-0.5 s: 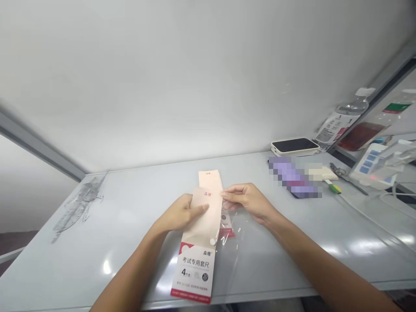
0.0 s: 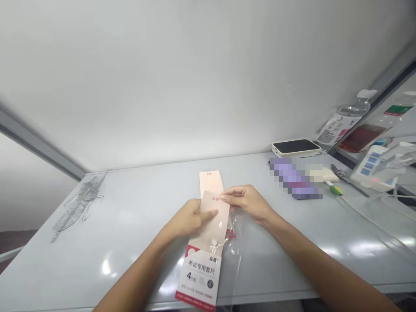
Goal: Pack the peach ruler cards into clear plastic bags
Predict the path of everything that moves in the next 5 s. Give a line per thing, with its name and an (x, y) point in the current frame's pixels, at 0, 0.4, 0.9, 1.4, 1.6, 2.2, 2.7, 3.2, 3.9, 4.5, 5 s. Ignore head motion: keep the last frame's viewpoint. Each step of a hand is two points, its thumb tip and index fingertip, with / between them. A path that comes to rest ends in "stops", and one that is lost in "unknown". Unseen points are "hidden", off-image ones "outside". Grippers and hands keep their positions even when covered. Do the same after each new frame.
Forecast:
peach ruler card in clear plastic bag: (207, 245) (212, 223) (216, 204) (213, 206) (214, 205) (222, 205) (225, 204) (222, 204) (221, 207) (220, 206) (217, 210)
left hand: (218, 212)/(219, 219) (215, 207)/(218, 215) (211, 195)/(202, 211) (205, 194)/(192, 212) (205, 195)/(196, 210) (210, 197)/(202, 214) (215, 200)/(209, 209) (217, 200)/(218, 209) (217, 202)/(219, 207) (217, 201)/(219, 209) (212, 203)/(199, 217)
right hand: (221, 198)/(219, 199) (239, 176)/(236, 171) (226, 189)/(218, 191) (222, 195)/(220, 187) (221, 196)/(219, 188) (218, 200)/(218, 190) (219, 198)/(222, 186) (220, 196)/(221, 186) (220, 198)/(219, 189) (220, 198)/(219, 191) (218, 203)/(219, 195)

